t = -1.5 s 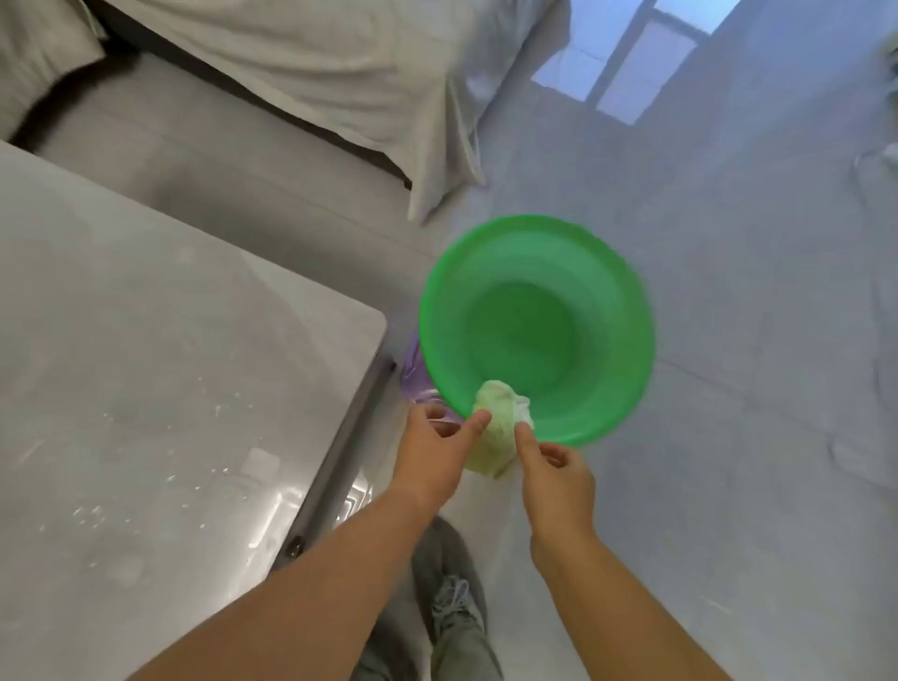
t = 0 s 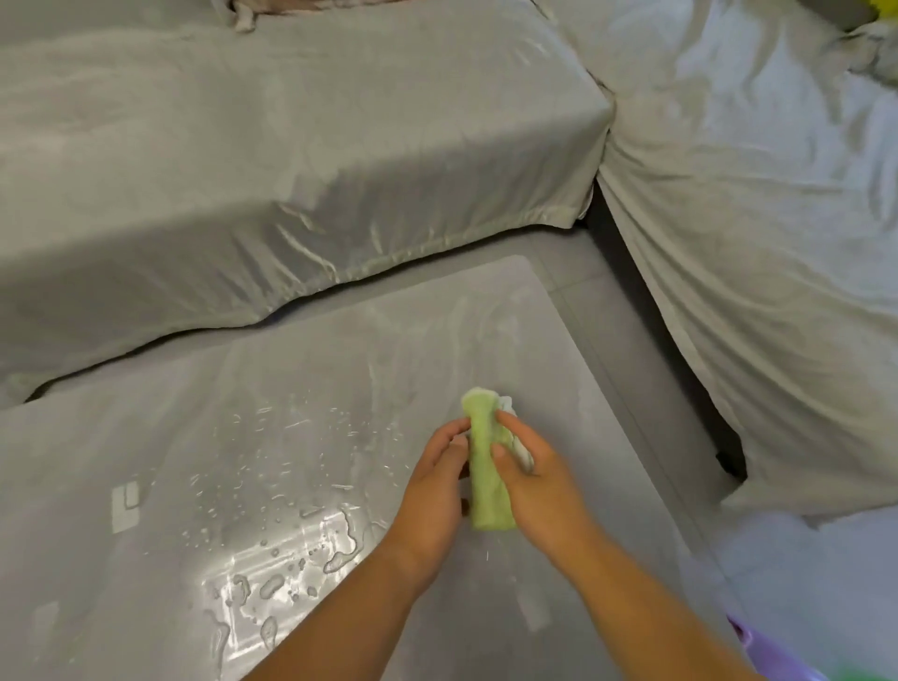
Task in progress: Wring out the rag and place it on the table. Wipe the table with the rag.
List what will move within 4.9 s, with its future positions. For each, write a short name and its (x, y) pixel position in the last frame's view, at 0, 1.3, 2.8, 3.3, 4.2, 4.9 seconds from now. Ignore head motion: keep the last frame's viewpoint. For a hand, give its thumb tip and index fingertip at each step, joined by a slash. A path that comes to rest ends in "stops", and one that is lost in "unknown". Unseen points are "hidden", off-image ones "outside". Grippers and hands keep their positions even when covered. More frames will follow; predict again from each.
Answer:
green and white rag: (488, 461) (415, 337) (404, 354) (387, 325) (462, 379) (494, 497)
left hand: (463, 439)/(488, 424) (381, 378)/(358, 355) (379, 460)/(361, 428) (357, 485)/(345, 460) (393, 532)/(377, 489) (462, 557)/(429, 489)
right hand: (493, 448)/(490, 408) (428, 377)/(407, 341) (419, 384)/(401, 354) (400, 351)/(387, 320) (462, 412)/(464, 371) (511, 546)/(494, 499)

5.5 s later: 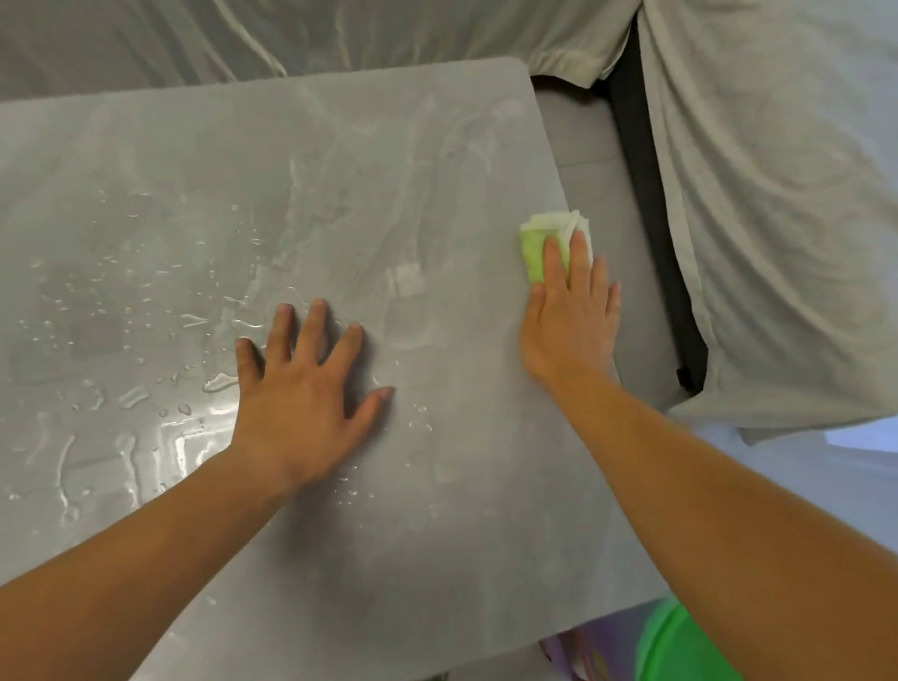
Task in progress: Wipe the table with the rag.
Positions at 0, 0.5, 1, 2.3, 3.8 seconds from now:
green and white rag: (554, 247) (509, 289) (402, 280) (412, 447) (560, 483)
left hand: (384, 387)/(354, 333) (359, 409)/(322, 354) (325, 433)/(305, 367) (320, 548)/(307, 466) (384, 592)/(372, 519)
right hand: (539, 291)/(555, 243) (502, 339)/(506, 289) (413, 333)/(404, 280) (429, 505)/(415, 449) (543, 545)/(556, 481)

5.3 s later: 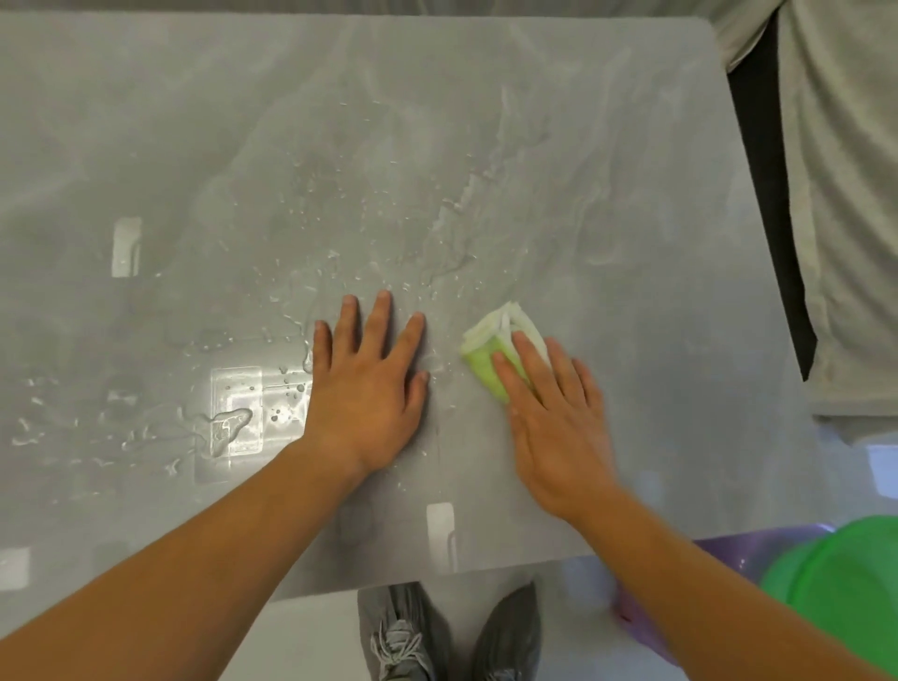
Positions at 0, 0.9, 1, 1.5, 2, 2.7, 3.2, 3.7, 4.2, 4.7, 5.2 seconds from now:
green and white rag: (501, 348) (483, 219) (484, 231) (467, 167) (464, 54) (390, 100) (420, 122) (419, 118) (378, 59) (413, 219) (412, 314)
left hand: (421, 370)/(414, 317) (409, 212)/(393, 169) (411, 208)/(394, 169) (406, 204)/(394, 177) (375, 153)/(357, 120) (362, 159)/(353, 121) (339, 179)/(331, 140) (313, 207)/(306, 166) (312, 211)/(305, 164) (341, 298)/(325, 245) (330, 324)/(308, 268)
right hand: (517, 410)/(502, 355) (512, 277)/(488, 225) (522, 278)/(490, 233) (501, 207)/(472, 172) (480, 98)/(465, 66) (416, 139)/(394, 110) (439, 165)/(422, 129) (421, 167)/(422, 124) (377, 106)/(379, 64) (437, 271)/(416, 222) (437, 370)/(415, 320)

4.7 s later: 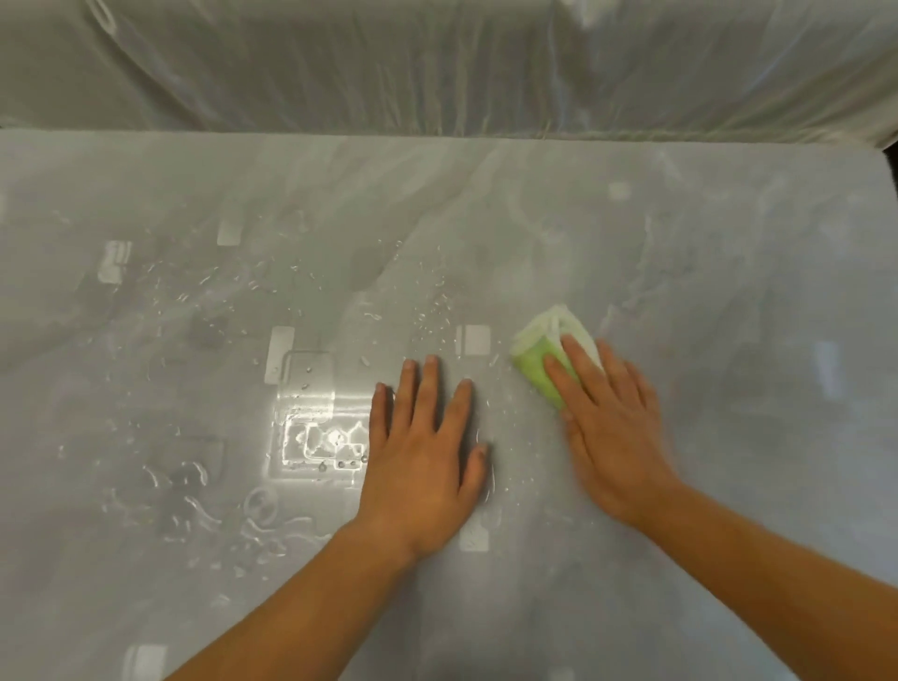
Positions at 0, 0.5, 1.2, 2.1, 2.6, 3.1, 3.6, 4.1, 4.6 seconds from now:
green and white rag: (551, 351) (543, 452) (513, 341) (558, 495) (466, 558) (490, 495) (469, 415) (445, 372) (432, 265)
left hand: (482, 438)/(465, 375) (471, 467)/(446, 398) (439, 495)/(422, 421) (401, 621)/(393, 532) (378, 674)/(373, 575) (363, 662)/(368, 574) (345, 531)/(341, 458) (333, 437)/(333, 380) (357, 275)/(344, 229)
right hand: (572, 409)/(554, 355) (566, 518)/(546, 459) (525, 390)/(515, 344) (563, 557)/(559, 497) (478, 633)/(473, 561) (493, 559)/(491, 492) (464, 477)/(470, 418) (447, 429)/(447, 375) (437, 321)/(433, 276)

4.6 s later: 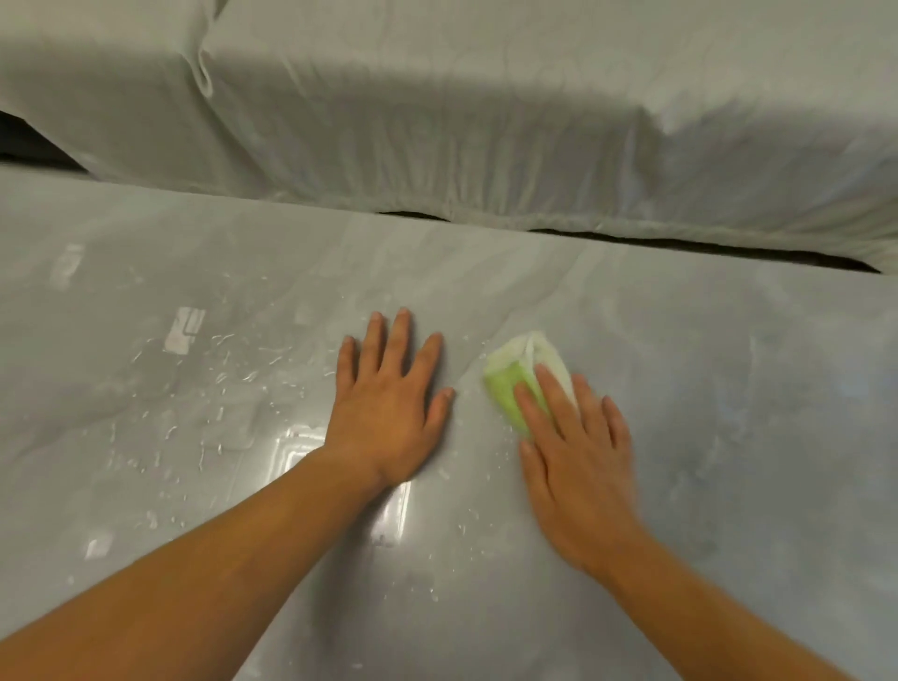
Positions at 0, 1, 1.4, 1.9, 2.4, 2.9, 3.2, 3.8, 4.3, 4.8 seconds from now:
green and white rag: (526, 378) (476, 307) (490, 376) (470, 376) (468, 388) (470, 505) (432, 654) (422, 675) outside outside
left hand: (447, 384)/(433, 327) (418, 403)/(407, 357) (407, 433)/(403, 379) (386, 470)/(391, 409) (360, 535)/(368, 486) (346, 662)/(343, 561) (323, 671)/(331, 566) outside outside outside
right hand: (529, 443)/(524, 387) (498, 351)/(479, 313) (507, 429)/(492, 382) (469, 429)/(470, 376) (473, 443)/(468, 393) (476, 568)/(474, 503) outside/(435, 661) outside/(426, 666) outside outside

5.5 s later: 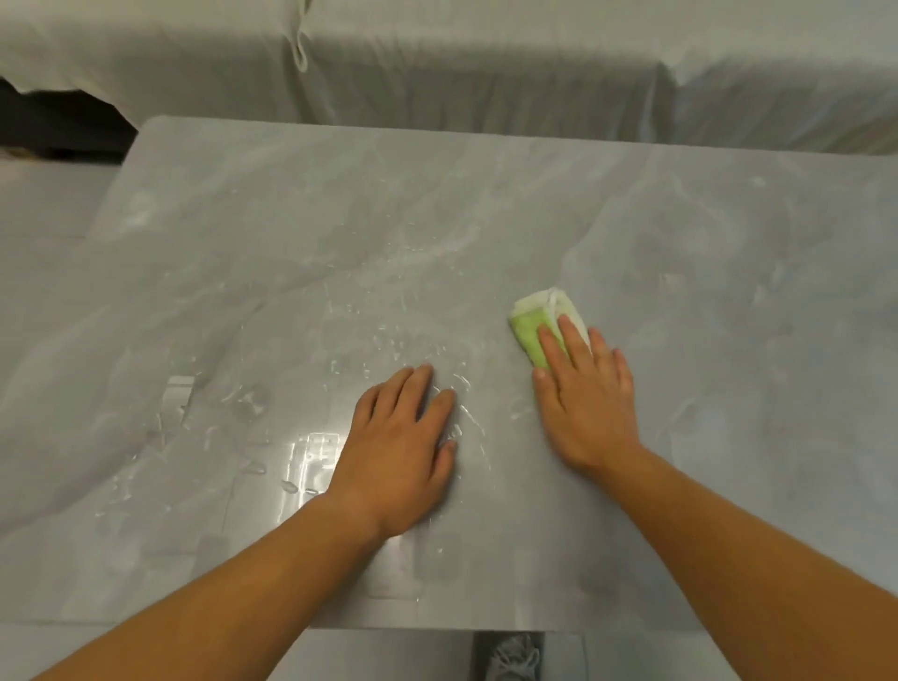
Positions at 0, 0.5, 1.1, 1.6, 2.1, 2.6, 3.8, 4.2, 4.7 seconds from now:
green and white rag: (547, 327) (561, 205) (519, 186) (479, 159) (468, 166) (479, 189) (494, 387) (483, 455) (406, 459)
left hand: (451, 439)/(451, 399) (483, 258)/(468, 223) (469, 210)/(457, 195) (459, 207)/(446, 174) (431, 208)/(424, 185) (418, 263)/(402, 224) (392, 451)/(379, 397) (373, 513)/(364, 451) (299, 528)/(305, 467)
right hand: (543, 371)/(545, 330) (553, 238)/(556, 216) (528, 221)/(517, 201) (492, 186)/(482, 169) (482, 192)/(471, 177) (481, 222)/(480, 199) (514, 441)/(499, 397) (493, 525)/(484, 464) (397, 520)/(410, 458)

